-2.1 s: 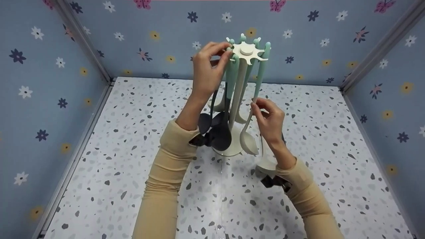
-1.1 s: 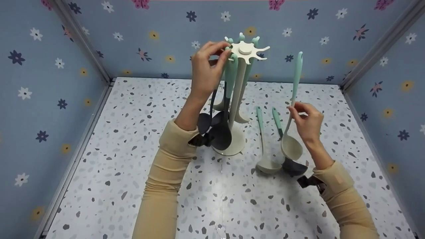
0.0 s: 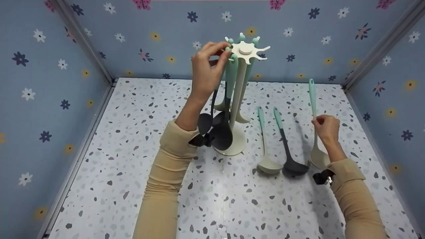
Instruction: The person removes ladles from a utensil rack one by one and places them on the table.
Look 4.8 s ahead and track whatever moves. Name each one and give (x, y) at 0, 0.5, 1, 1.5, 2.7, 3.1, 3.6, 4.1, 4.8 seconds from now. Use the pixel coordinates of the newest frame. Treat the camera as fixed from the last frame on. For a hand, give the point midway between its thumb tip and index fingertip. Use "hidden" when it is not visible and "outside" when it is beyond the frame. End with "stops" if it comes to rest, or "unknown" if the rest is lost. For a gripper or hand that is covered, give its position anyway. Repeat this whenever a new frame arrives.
beige ladle with mint handle: (315, 123) (314, 129) (309, 134) (304, 137) stops
right hand: (309, 117) (308, 123) (304, 129) (301, 133) (299, 132) (294, 125) (278, 115) (265, 107) (249, 95)

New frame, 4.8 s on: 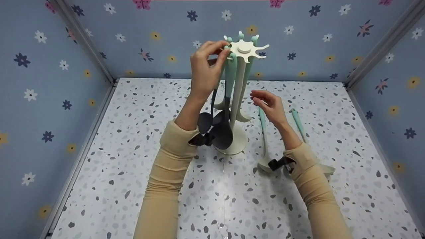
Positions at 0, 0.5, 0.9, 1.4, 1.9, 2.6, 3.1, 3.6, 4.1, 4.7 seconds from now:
beige ladle with mint handle: (244, 84) (244, 84) (244, 84) (246, 84) (247, 84) (252, 83) (255, 82) (262, 80) (280, 81) (305, 91)
right hand: (249, 93) (240, 92) (235, 93) (237, 94) (239, 95) (244, 93) (249, 92) (256, 89) (274, 88) (299, 96)

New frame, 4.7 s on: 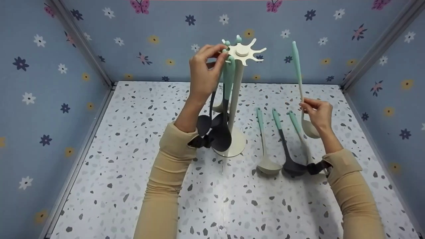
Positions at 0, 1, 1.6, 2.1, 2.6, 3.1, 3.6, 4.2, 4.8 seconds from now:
beige ladle with mint handle: (301, 93) (323, 115) (327, 128) (327, 136) (323, 141) (322, 141) (322, 141) (344, 173) (344, 173)
right hand: (296, 98) (318, 117) (323, 130) (323, 138) (321, 143) (321, 145) (321, 146) (310, 122) (290, 98)

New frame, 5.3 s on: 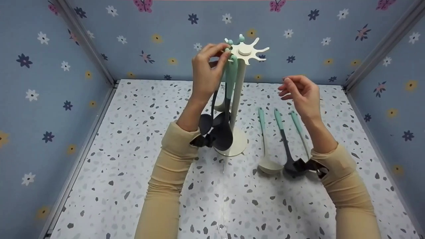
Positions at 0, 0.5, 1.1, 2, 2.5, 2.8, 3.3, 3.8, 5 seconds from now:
left hand: (226, 47) (226, 46) (226, 47) (225, 47) (225, 47) (225, 47) (223, 44) (216, 59) (223, 112)
right hand: (279, 79) (266, 59) (253, 48) (244, 50) stops

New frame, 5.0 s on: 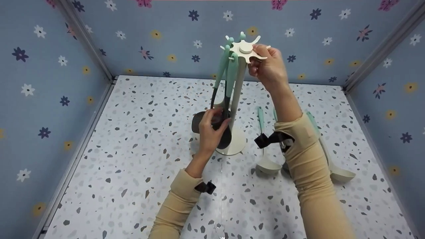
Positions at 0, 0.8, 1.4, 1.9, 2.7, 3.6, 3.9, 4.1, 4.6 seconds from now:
black ladle with mint handle: (227, 100) (228, 102) (228, 102) (227, 102) (211, 110) (185, 117) (187, 121) (191, 123) (195, 133)
left hand: (222, 111) (225, 112) (225, 115) (225, 115) (209, 123) (184, 128) (184, 129) (187, 131) (189, 137)

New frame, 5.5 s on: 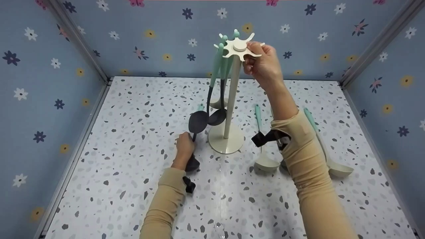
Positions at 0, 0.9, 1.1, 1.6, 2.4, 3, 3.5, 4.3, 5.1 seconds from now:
black ladle with mint handle: (195, 136) (195, 136) (195, 137) (196, 163) stops
left hand: (187, 137) (189, 137) (188, 139) (188, 139) (193, 125) (203, 106) (205, 101) (205, 101) (202, 101)

